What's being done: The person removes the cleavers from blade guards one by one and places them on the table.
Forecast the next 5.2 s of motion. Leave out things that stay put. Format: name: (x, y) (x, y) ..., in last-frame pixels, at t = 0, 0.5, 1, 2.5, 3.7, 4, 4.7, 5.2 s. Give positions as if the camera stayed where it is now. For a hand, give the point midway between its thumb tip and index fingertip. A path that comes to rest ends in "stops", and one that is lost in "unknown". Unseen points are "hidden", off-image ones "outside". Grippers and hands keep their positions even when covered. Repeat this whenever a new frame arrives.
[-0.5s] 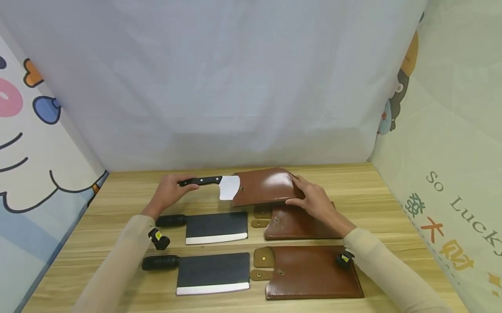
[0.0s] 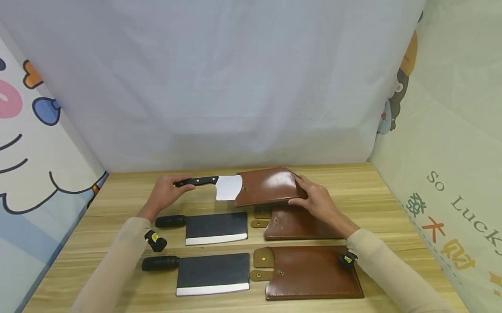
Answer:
silver cleaver with black riveted handle: (225, 185) (221, 184) (215, 184) (206, 181) (199, 189) (198, 191) stops
brown leather blade guard: (270, 187) (273, 186) (274, 185) (288, 180) (296, 180) (295, 181) (292, 183) (292, 185)
left hand: (195, 181) (191, 180) (185, 179) (176, 177) (170, 183) (169, 184) stops
right hand: (287, 187) (289, 186) (290, 185) (305, 184) (313, 182) (312, 183) stops

